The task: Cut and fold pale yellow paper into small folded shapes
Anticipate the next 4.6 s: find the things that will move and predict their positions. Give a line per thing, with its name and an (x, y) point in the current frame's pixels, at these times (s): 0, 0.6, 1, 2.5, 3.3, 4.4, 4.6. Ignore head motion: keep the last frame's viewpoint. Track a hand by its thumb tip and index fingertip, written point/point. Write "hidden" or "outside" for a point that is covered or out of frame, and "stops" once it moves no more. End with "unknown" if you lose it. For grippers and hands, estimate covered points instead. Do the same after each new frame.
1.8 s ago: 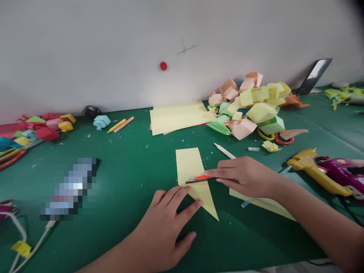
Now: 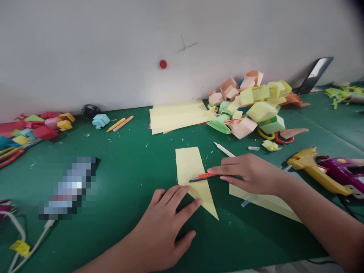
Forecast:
orange and black utility knife: (209, 176) (213, 175) (214, 175) (220, 174) (225, 171) (201, 178) (200, 178)
right hand: (223, 177)/(206, 171) (226, 176)/(210, 172) (227, 176)/(211, 171) (234, 173)/(217, 169) (239, 172)/(222, 168) (213, 179)/(198, 172) (213, 179)/(198, 173)

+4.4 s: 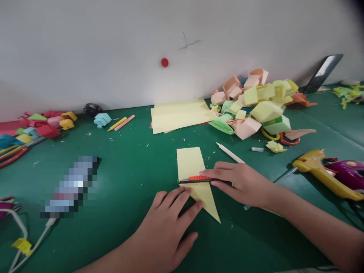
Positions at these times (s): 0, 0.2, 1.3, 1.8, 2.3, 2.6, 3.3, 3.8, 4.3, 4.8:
orange and black utility knife: (202, 179) (202, 179) (204, 179) (210, 179) (215, 177) (218, 165) (226, 159) stops
pale yellow creased paper piece: (197, 184) (197, 184) (197, 184) (197, 184) (197, 184) (198, 183) (198, 196) stops
left hand: (192, 229)/(203, 205) (194, 229)/(203, 205) (192, 228)/(203, 205) (192, 229)/(204, 206) (190, 229)/(204, 205) (190, 226)/(201, 208) (183, 212)/(192, 192) (183, 213)/(191, 192) stops
right hand: (215, 180)/(200, 173) (215, 180)/(200, 174) (217, 180)/(201, 175) (222, 178)/(206, 174) (227, 177)/(211, 172) (228, 166)/(214, 160) (207, 198)/(190, 179) (210, 197)/(193, 177) stops

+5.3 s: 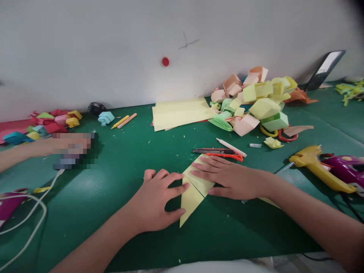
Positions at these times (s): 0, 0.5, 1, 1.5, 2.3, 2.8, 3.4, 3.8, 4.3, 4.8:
pale yellow creased paper piece: (193, 194) (191, 200) (190, 201) (189, 205) (185, 186) (187, 186) (191, 192) (191, 183) (188, 180) (190, 183)
pale yellow rectangular paper offcut: (202, 174) (201, 175) (201, 176) (208, 167) (210, 166) (212, 158) stops
left hand: (182, 208)/(188, 190) (184, 211)/(188, 192) (184, 211)/(188, 192) (181, 211)/(189, 193) (170, 186)/(179, 176) (179, 183)/(182, 174) (185, 179)/(186, 165) (179, 177)/(183, 171) (175, 174)/(178, 178) (177, 174)/(180, 176)
right hand: (209, 194)/(192, 172) (209, 194)/(191, 172) (208, 195)/(191, 171) (214, 187)/(199, 165) (214, 186)/(199, 163) (191, 178)/(200, 184) (197, 173)/(197, 178) (202, 173)/(204, 176) (205, 173)/(197, 168) (201, 171)/(196, 175)

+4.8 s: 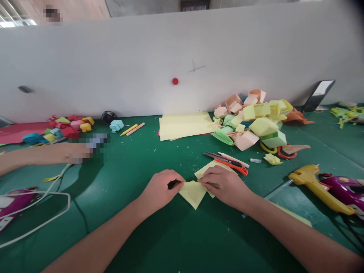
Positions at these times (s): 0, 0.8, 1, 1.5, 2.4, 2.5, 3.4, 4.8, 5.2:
left hand: (181, 183)/(184, 185) (178, 183)/(183, 187) (178, 183)/(183, 187) (178, 183)/(183, 187) (186, 202)/(191, 194) (189, 205)/(192, 195) (182, 191)/(187, 194) (184, 195)/(188, 199) (184, 195)/(188, 199)
right hand: (204, 181)/(199, 185) (204, 182)/(199, 186) (204, 182)/(199, 186) (205, 182)/(199, 186) (208, 187)/(193, 192) (208, 187)/(193, 192) (211, 187)/(195, 191) (207, 191)/(196, 195) (207, 192)/(196, 197)

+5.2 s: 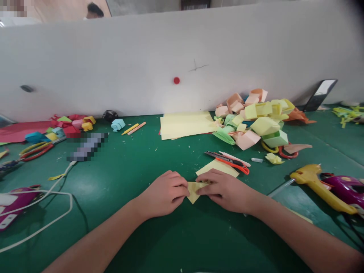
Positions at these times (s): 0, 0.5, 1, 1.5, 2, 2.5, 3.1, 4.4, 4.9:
left hand: (185, 194)/(189, 198) (184, 193)/(187, 198) (184, 193)/(186, 198) (184, 194)/(188, 197) (184, 194)/(187, 199) (182, 195)/(187, 201) (179, 196)/(187, 202) (182, 197)/(187, 196) (185, 196)/(187, 176)
right hand: (208, 191)/(197, 195) (208, 191)/(197, 197) (208, 193)/(197, 198) (209, 193)/(198, 198) (207, 195)/(198, 199) (208, 195)/(200, 199) (211, 198)/(197, 197) (207, 196)/(197, 186) (209, 184)/(198, 174)

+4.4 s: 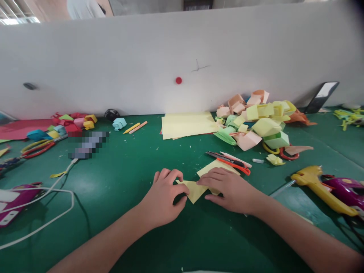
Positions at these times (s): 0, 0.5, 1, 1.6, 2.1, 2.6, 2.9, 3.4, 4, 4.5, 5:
pale yellow creased paper piece: (194, 190) (195, 189) (196, 188) (198, 183) (197, 184) (195, 189) (196, 190) stops
left hand: (183, 196)/(188, 196) (186, 196)/(188, 175) (186, 199)/(195, 182) (186, 194)/(194, 187) (188, 184)/(186, 167) (186, 190)/(189, 176) (184, 188)/(185, 180) (183, 185)/(183, 187) (181, 186)/(194, 184) (189, 190)/(198, 183) (184, 189)/(197, 186)
right hand: (208, 195)/(199, 186) (210, 184)/(199, 174) (210, 183)/(200, 185) (208, 197)/(200, 185) (205, 184)/(212, 192) (202, 190)/(214, 194) (203, 189)/(215, 192) (206, 185)/(201, 183) (205, 190)/(195, 186) (206, 184)/(197, 182) (206, 187)/(196, 187)

